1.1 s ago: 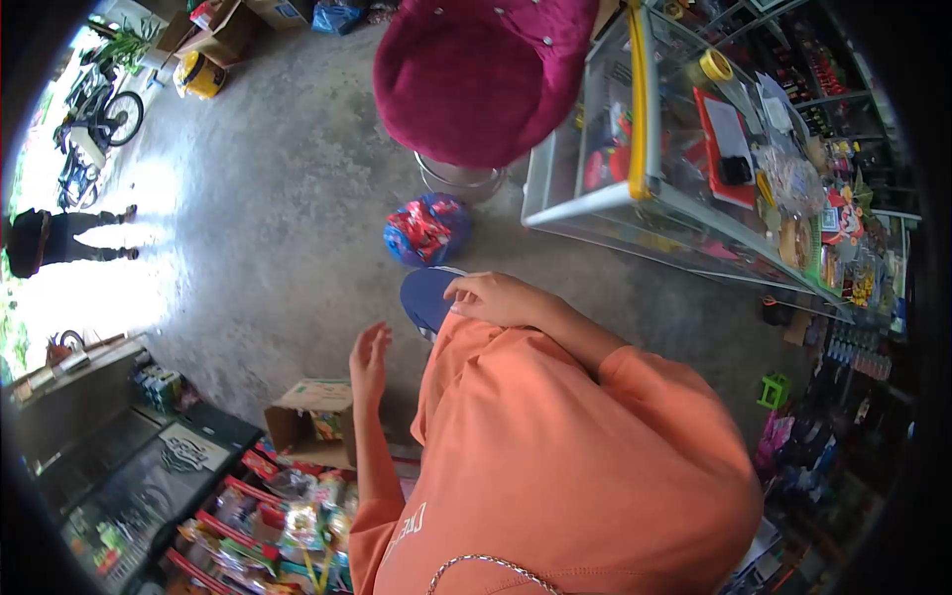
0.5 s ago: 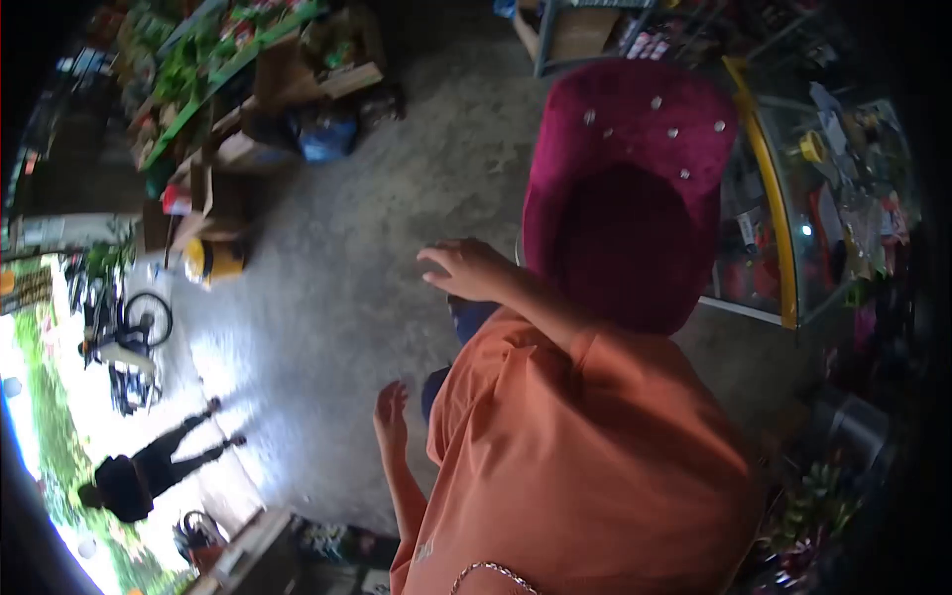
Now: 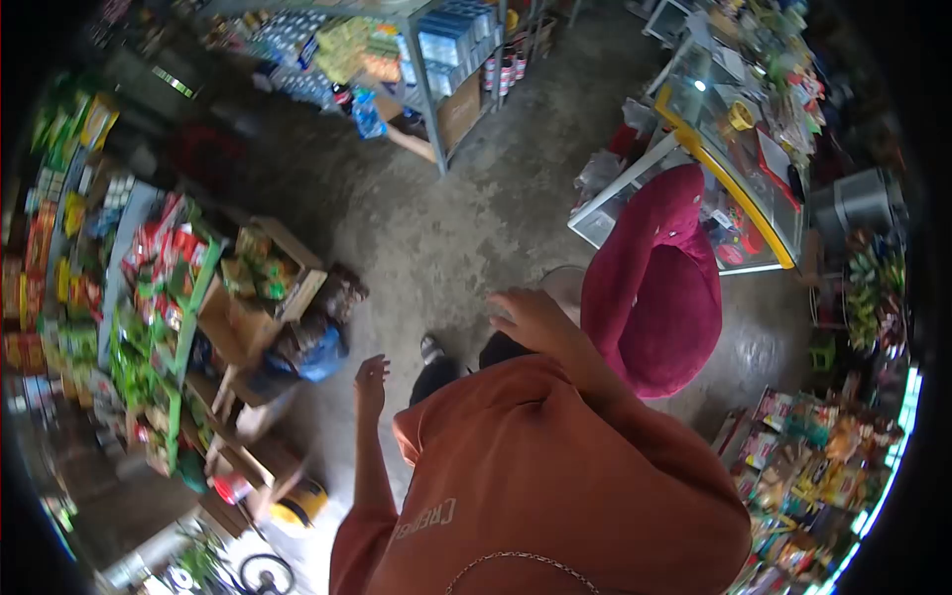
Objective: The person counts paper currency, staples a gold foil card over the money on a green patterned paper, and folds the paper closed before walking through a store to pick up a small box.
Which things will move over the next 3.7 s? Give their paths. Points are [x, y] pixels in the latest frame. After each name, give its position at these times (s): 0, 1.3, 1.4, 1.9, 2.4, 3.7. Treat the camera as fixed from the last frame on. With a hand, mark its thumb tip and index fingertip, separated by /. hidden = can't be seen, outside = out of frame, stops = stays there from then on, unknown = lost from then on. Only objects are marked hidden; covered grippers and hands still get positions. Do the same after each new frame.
left hand: [382, 362]/[385, 356] outside outside outside outside outside
right hand: [495, 321]/[493, 300] outside outside outside outside outside

